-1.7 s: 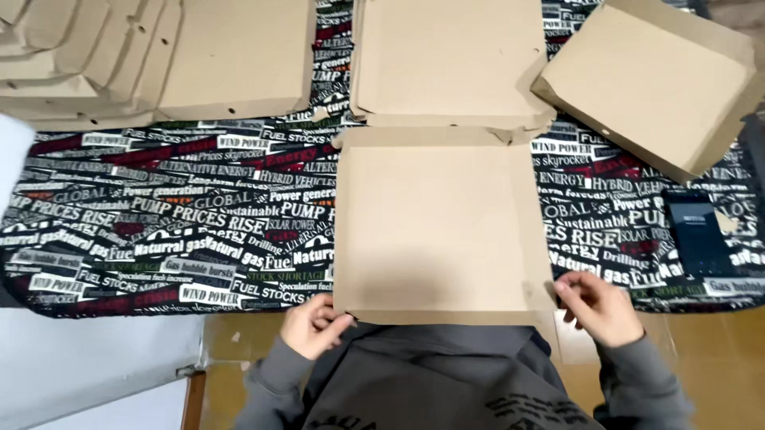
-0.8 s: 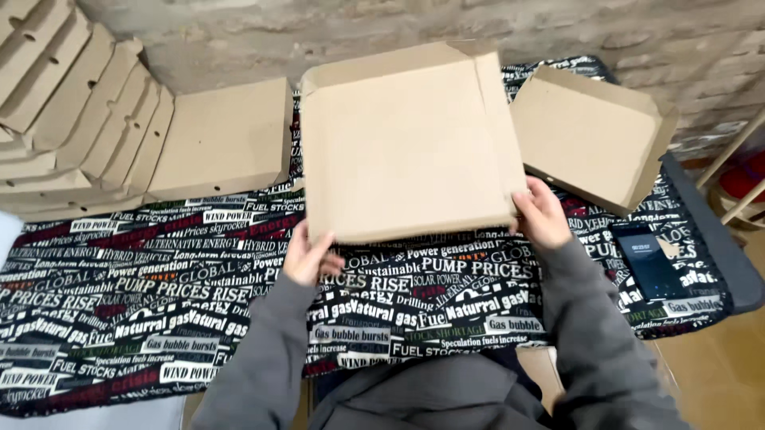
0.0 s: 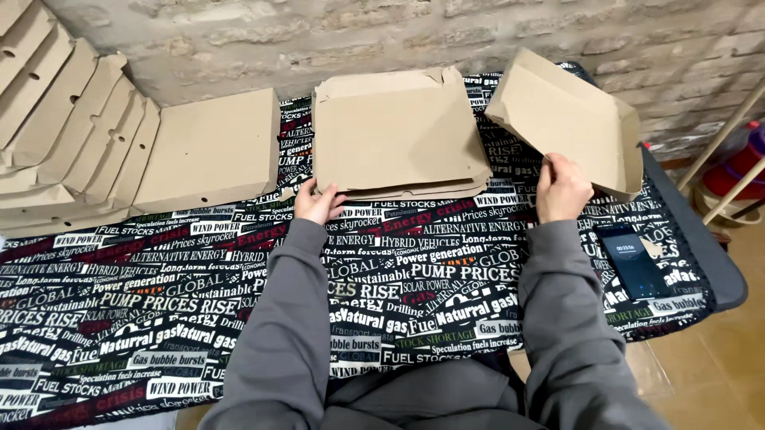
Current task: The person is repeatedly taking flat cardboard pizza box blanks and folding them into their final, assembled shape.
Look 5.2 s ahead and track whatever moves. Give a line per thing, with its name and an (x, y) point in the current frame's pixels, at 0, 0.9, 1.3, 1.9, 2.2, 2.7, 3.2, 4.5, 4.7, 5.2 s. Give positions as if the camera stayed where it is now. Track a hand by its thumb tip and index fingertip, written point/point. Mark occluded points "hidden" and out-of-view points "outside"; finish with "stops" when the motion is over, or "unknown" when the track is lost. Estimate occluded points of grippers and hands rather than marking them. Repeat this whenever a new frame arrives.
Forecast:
cardboard pizza box base: (397, 131) (374, 137) stops
cardboard pizza box lid with holes: (564, 123) (405, 285) (409, 286) (406, 288) (406, 288) (403, 270) (400, 272) (402, 277) (400, 278) (397, 293)
left hand: (336, 183)/(316, 179) (306, 218)/(310, 213) (315, 231)/(313, 216) (304, 226)/(307, 216) (296, 221)/(301, 213) (325, 361)/(311, 322) (339, 381)/(318, 347) (339, 385)/(336, 357) (342, 394)/(336, 366) (324, 384)/(306, 365)
right hand: (548, 161)/(548, 154) (464, 314)/(450, 297) (450, 196)/(449, 186) (461, 204)/(451, 189) (464, 203)/(454, 188) (472, 188)/(474, 175) (510, 321)/(504, 310) (510, 330)/(519, 321) (519, 326)/(522, 317) (502, 333)/(515, 332)

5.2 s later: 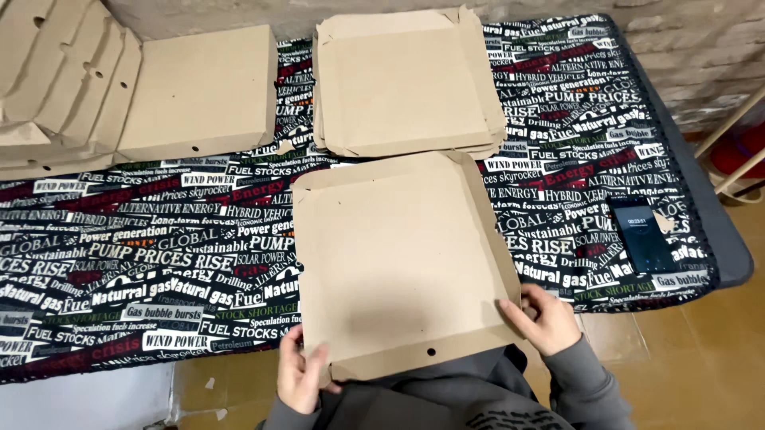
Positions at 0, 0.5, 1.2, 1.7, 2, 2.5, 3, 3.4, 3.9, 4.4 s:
cardboard pizza box lid with holes: (404, 263) (432, 231) (412, 77) (419, 79) stops
cardboard pizza box lid with holes: (198, 90) (198, 90) (198, 90) (195, 85) (195, 82) (289, 92) (431, 237) (429, 242) (428, 228) (530, 134)
left hand: (322, 347)/(304, 328) (352, 349)/(335, 311) (307, 131)/(294, 124) (272, 129)/(244, 98) (252, 102)/(248, 87) (297, 181)/(301, 156) (368, 335)/(382, 325) (354, 315)/(326, 271) (321, 305)/(315, 263) (324, 263)/(321, 228)
right hand: (506, 305)/(518, 304) (574, 280)/(568, 264) (498, 117)/(505, 110) (512, 124)/(516, 119) (517, 125)/(520, 123) (523, 123)/(525, 121) (519, 213)/(507, 197) (503, 243)/(508, 221) (512, 238)/(516, 203) (608, 190)/(600, 165)

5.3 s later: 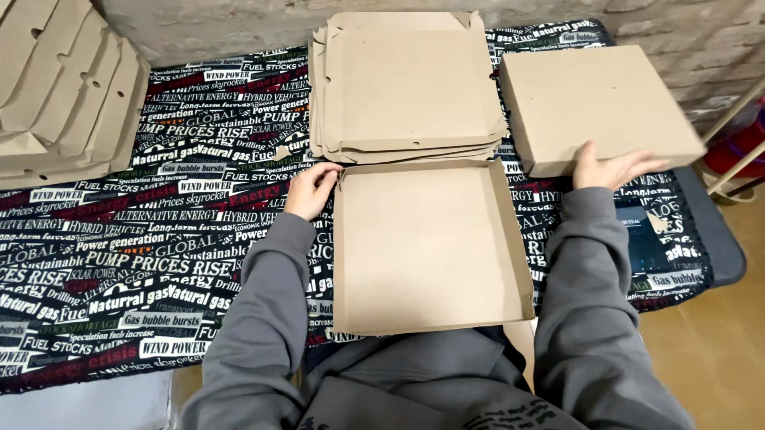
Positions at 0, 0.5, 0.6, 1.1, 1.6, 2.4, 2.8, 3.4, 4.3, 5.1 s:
cardboard pizza box lid with holes: (598, 105) (597, 110) (597, 110) (597, 110) (597, 110) (597, 110) (597, 110) (597, 110) (597, 110) (663, 80)
cardboard pizza box base: (428, 247) (432, 245) (430, 246) (425, 247) (425, 245) (422, 256) (425, 267) (430, 166) (414, 77) (368, 105)
left hand: (333, 173)/(341, 170) (345, 177)/(344, 169) (343, 175)/(344, 171) (328, 175)/(320, 165) (337, 334)/(329, 303) (330, 335)/(330, 329) (331, 338)/(327, 334) (317, 260)/(317, 241) (313, 133)/(293, 125) (284, 183)/(276, 172)
right hand: (595, 142)/(657, 153) (545, 241)/(549, 229) (536, 271)/(539, 257) (538, 306)/(532, 300) (537, 308)/(527, 293) (532, 339)/(526, 295) (525, 320)/(524, 294) (563, 230)/(569, 207) (575, 108)/(596, 100) outside

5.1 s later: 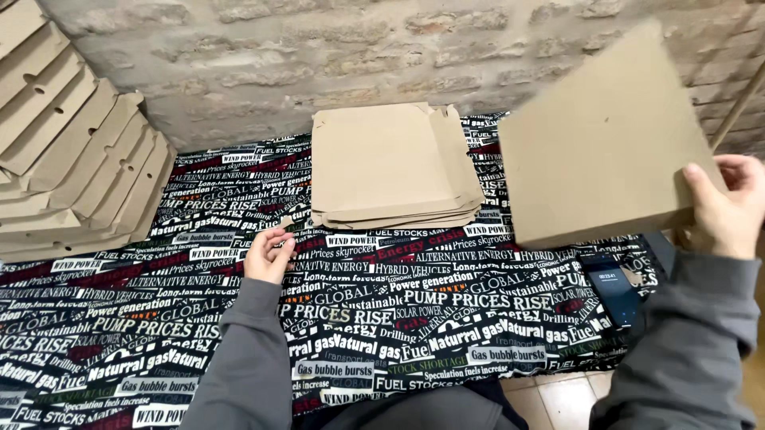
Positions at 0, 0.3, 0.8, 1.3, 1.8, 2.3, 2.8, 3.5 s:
cardboard pizza box lid with holes: (604, 149) (459, 198) (395, 272) (394, 271) (390, 283) (388, 320) (387, 314) (389, 296)
left hand: (290, 242)/(284, 233) (266, 260)/(273, 244) (313, 363)/(303, 331) (319, 348)/(318, 343) (330, 383)/(316, 367) (278, 343)/(278, 325) (290, 262)/(293, 256) (282, 250)/(286, 249)
right hand: (691, 167)/(715, 162) (548, 302)/(545, 292) (456, 376)/(457, 337) (488, 339)/(488, 332) (495, 349)/(488, 333) (500, 379)/(491, 329) (481, 353)/(483, 335) (515, 311)/(514, 289)

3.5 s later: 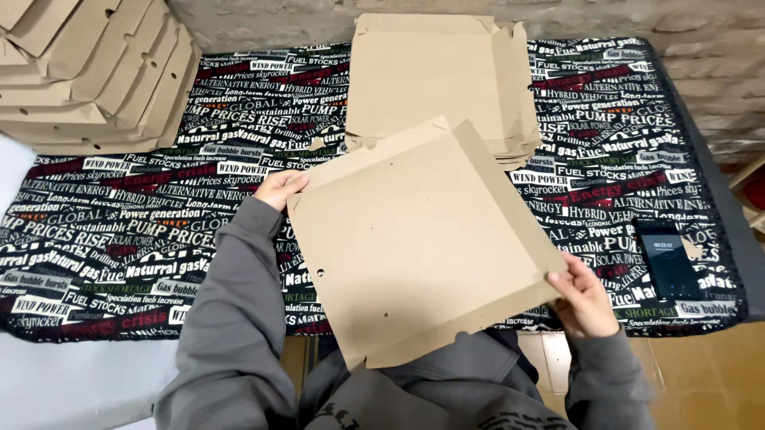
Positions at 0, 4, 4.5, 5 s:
cardboard pizza box lid with holes: (418, 239) (448, 73) stops
left hand: (309, 177)/(313, 176) outside outside outside

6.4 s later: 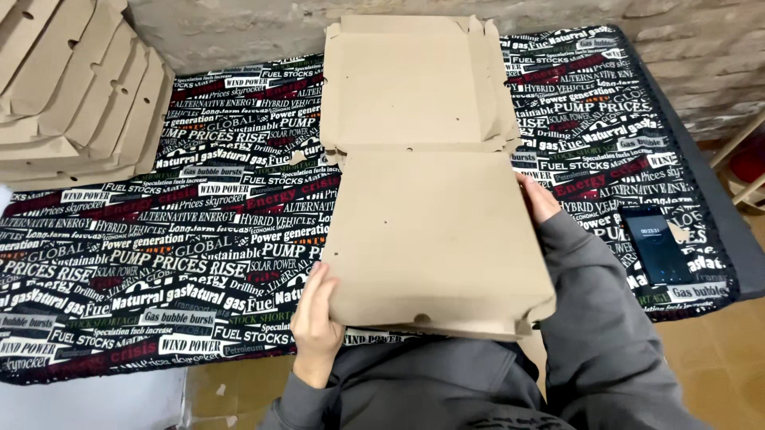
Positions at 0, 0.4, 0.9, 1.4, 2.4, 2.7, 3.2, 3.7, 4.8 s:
cardboard pizza box lid with holes: (433, 236) (225, 153) (193, 234) (192, 244) stops
cardboard pizza box base: (436, 333) (431, 249) (446, 260) (439, 264) (439, 265) (444, 267) (439, 264) (432, 259) (416, 128)
left hand: (318, 297)/(332, 280) (226, 275)/(219, 262) (155, 332)/(146, 328) (343, 201)/(349, 192) (355, 207)/(357, 203) (355, 208)/(352, 204) (348, 223)/(339, 199) (352, 359)/(334, 321) (315, 168)/(323, 164)
right hand: (529, 176)/(509, 171) (505, 200)/(504, 171) (512, 198)/(507, 172) (497, 183)/(490, 166) (497, 177)/(490, 169) (502, 177)/(495, 170) (511, 172)/(509, 166) (557, 325)/(550, 314) (511, 155)/(517, 138)

